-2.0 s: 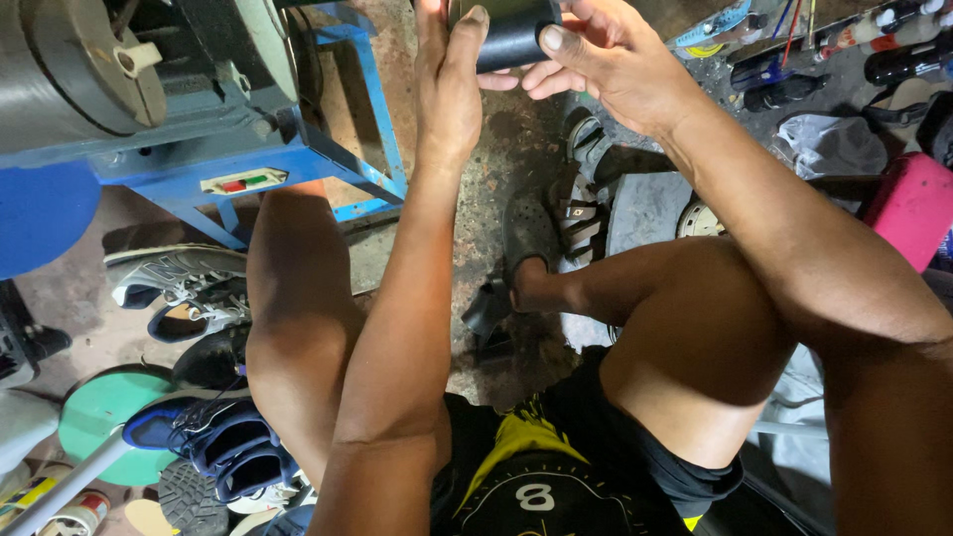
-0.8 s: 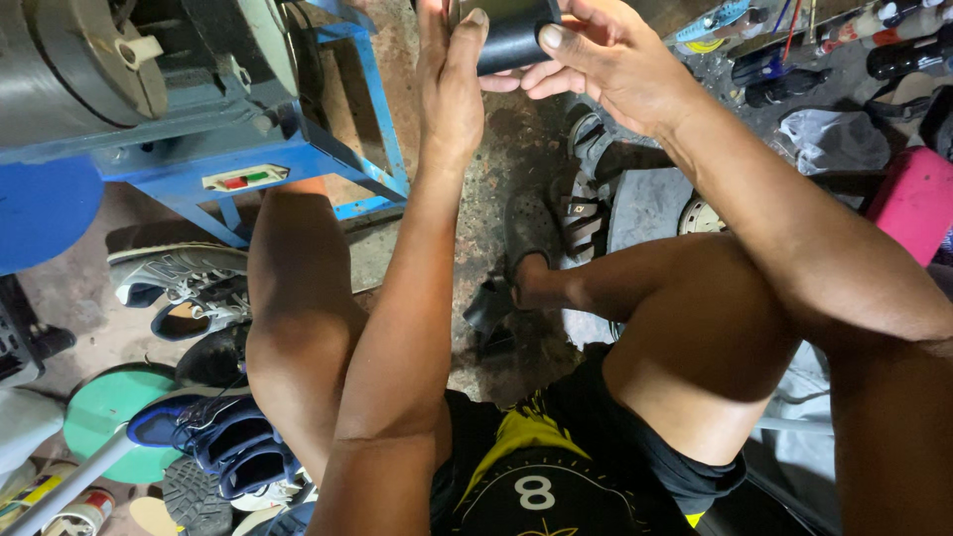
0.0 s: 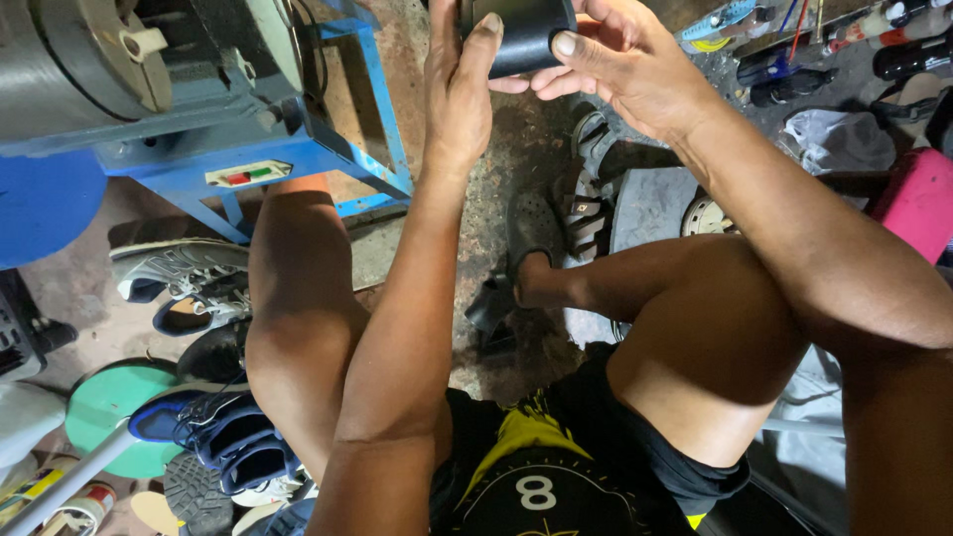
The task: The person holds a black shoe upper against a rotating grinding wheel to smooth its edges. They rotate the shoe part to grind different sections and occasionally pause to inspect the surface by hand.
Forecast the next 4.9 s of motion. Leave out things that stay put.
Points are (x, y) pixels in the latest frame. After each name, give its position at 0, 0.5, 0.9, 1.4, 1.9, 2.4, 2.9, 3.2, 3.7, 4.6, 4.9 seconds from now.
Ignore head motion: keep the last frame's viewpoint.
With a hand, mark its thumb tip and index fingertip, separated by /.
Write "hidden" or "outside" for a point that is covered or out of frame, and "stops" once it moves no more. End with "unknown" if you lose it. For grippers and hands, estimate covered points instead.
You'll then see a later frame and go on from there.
black block-heeled shoe: (524, 33) (526, 37) (527, 37) (528, 34) (532, 43) (531, 37) (518, 22) (514, 74) (509, 114) (514, 124) (516, 127)
left hand: (487, 23)/outside (491, 28)/outside (487, 24)/outside (487, 19)/outside (493, 38)/outside (487, 32)/outside outside outside/(466, 41) outside/(474, 37) outside/(491, 43) outside/(493, 42)
right hand: (563, 41)/(540, 11) (563, 47)/(543, 14) (561, 39)/(547, 22) (563, 35)/(547, 24) (569, 55)/(553, 22) (562, 77)/(546, 16) (550, 29)/(544, 45) (543, 36)/(546, 43) (533, 53)/(519, 29) (543, 33)/(532, 27) (546, 43)/(532, 32)

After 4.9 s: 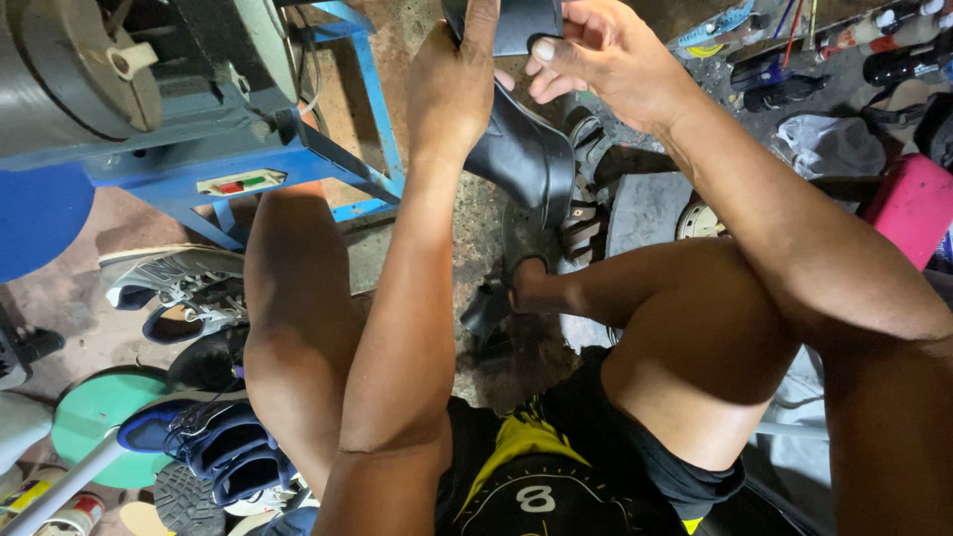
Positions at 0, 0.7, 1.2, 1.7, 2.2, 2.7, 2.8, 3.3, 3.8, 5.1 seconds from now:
black block-heeled shoe: (511, 131) (511, 131) (513, 122) (512, 111) (516, 85) (520, 71) (524, 56) (529, 53) (508, 32) (495, 23)
left hand: outside/(487, 45) (493, 2)/(482, 51) (500, 11)/(499, 32) (499, 22)/(492, 25) (499, 34)/(494, 35) (500, 45)/(488, 21) (510, 46)/(485, 28) (517, 54)/(483, 28) (429, 14)/(440, 44) (426, 10)/(487, 18)
right hand: (540, 48)/(526, 35) (540, 69)/(527, 35) (544, 79)/(528, 18) (545, 86)/(538, 26) (543, 97)/(544, 34) (539, 98)/(546, 42) (549, 88)/(536, 30) (575, 28)/(533, 29) (557, 45)/outside (540, 30)/(526, 9)

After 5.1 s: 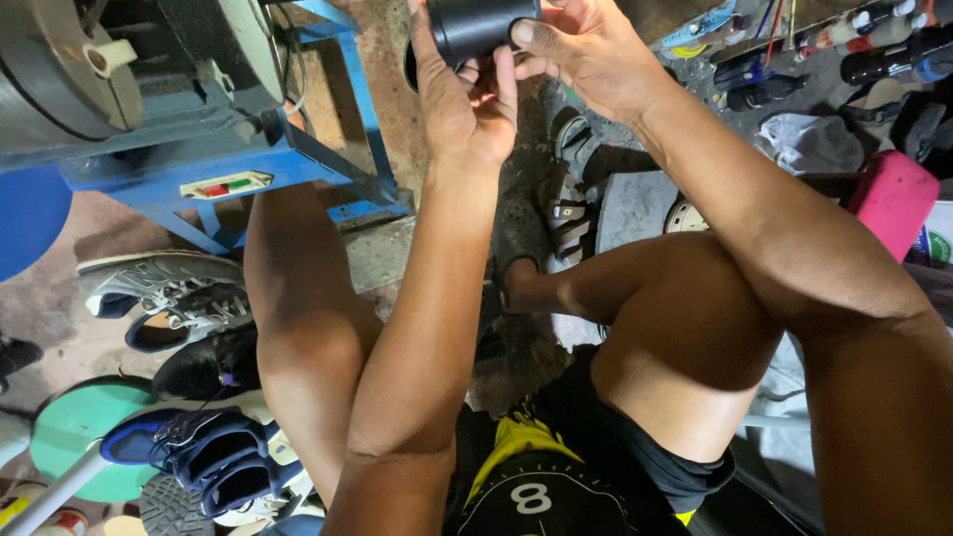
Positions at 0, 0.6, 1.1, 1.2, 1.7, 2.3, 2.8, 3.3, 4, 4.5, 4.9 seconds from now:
black block-heeled shoe: (476, 25) (471, 24) (476, 25) (476, 23) (482, 26) (485, 29) (490, 32) (491, 32) (492, 35) (486, 44) (487, 48)
left hand: (407, 14)/(469, 21) (410, 10)/(470, 20) (414, 11)/(479, 23) (415, 9)/(480, 26) (417, 11)/(485, 21) (419, 13)/(494, 27) (422, 18)/(492, 30) (422, 21)/(498, 35) (422, 25)/(496, 34) (419, 31)/(473, 29) (421, 32)/(473, 19)
right hand: (521, 31)/(507, 11) (526, 23)/(514, 5) (528, 26)/(516, 3) (527, 26)/(514, 8) (530, 30)/(518, 13) (534, 35)/(518, 10) (534, 40)/(522, 9) (538, 49)/(522, 7) (536, 58)/(529, 10) (547, 34)/(538, 23) (559, 61)/(533, 26)

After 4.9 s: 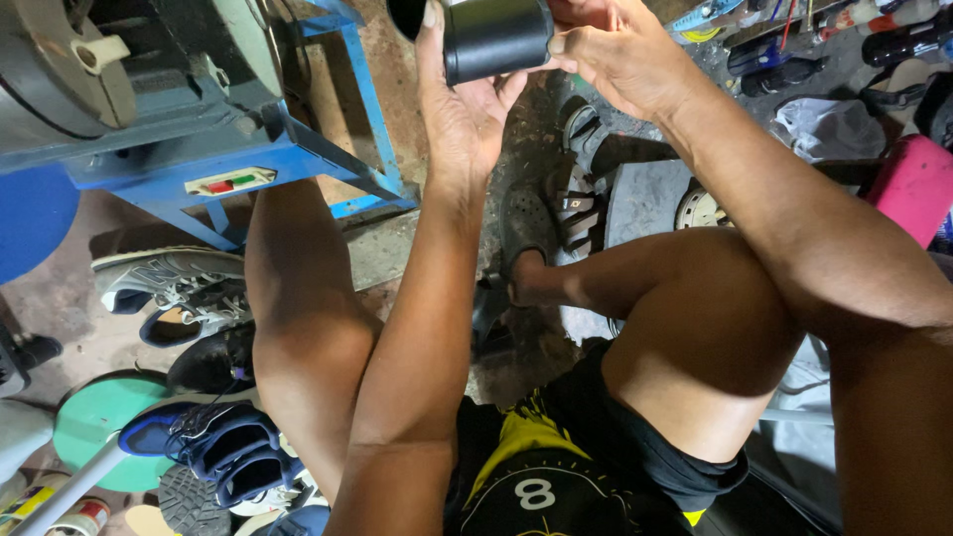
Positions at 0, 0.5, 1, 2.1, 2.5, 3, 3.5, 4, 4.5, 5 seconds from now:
left hand: (423, 21)/(477, 6) (429, 26)/(480, 10) (418, 2)/(466, 1) outside outside (432, 0)/(486, 6) (433, 3)/(489, 0) (423, 4)/outside outside outside
right hand: (566, 49)/(538, 13) (562, 68)/(536, 2) (535, 43)/(517, 11) (542, 28)/(530, 2) (548, 33)/outside (554, 39)/(542, 4) (560, 43)/outside (549, 38)/(538, 23) (553, 28)/(544, 21) (558, 29)/(546, 19)

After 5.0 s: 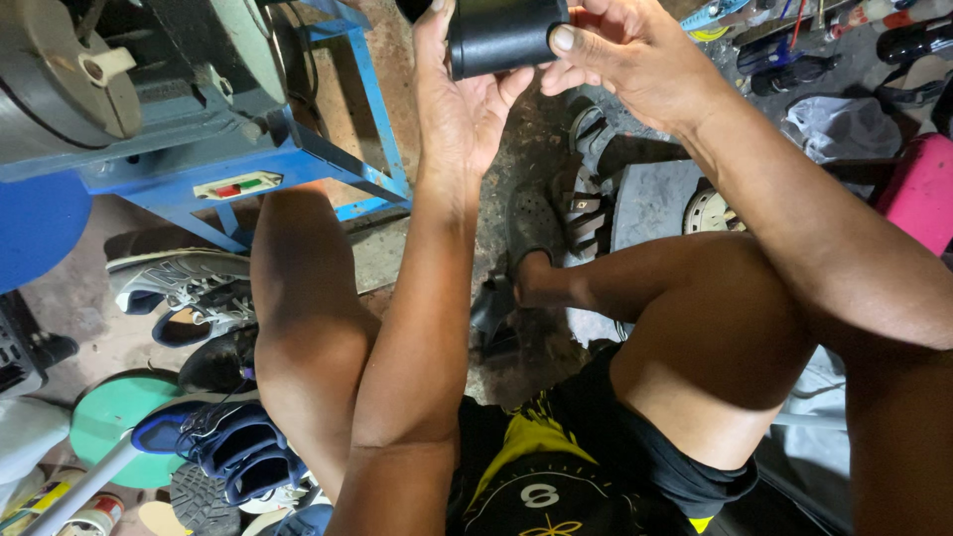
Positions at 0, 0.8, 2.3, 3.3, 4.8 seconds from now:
black block-heeled shoe: (503, 34) (509, 41) (502, 43) (502, 54) (500, 299)
left hand: (432, 7)/(490, 4) (436, 12)/(494, 10) (432, 23)/(492, 18) (439, 34)/(497, 33) (439, 387)/(510, 281)
right hand: (557, 34)/(545, 25) (560, 47)/(544, 28) (556, 54)/(537, 30) (564, 93)/(538, 50) (607, 453)/(596, 363)

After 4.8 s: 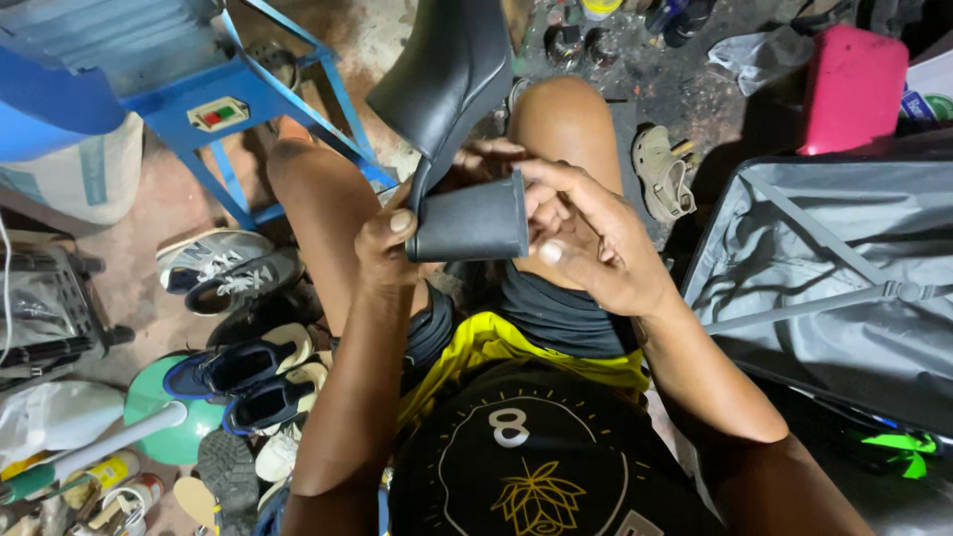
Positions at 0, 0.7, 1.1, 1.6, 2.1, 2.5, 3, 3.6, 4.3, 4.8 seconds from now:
black block-heeled shoe: (447, 134) (546, 155) (549, 202) (539, 222) (563, 211) (604, 187) (590, 188) (552, 232) (522, 256) (511, 204)
left hand: (411, 220)/(471, 164) (455, 181)/(524, 184) (466, 208)/(572, 200) (401, 202)/(521, 231) (536, 257)/(538, 171) (568, 238)/(554, 180) (559, 235)/(530, 155) (548, 218)/(530, 134) (522, 185)/(515, 129) (547, 212)/(506, 138)
right hand: (540, 249)/(518, 168) (541, 264)/(571, 198) (582, 253)/(564, 160) (572, 253)/(573, 173) (576, 237)/(603, 170) (621, 227)/(656, 167) (613, 232)/(651, 168) (582, 263)/(592, 213) (557, 272)/(551, 233) (563, 222)/(550, 176)

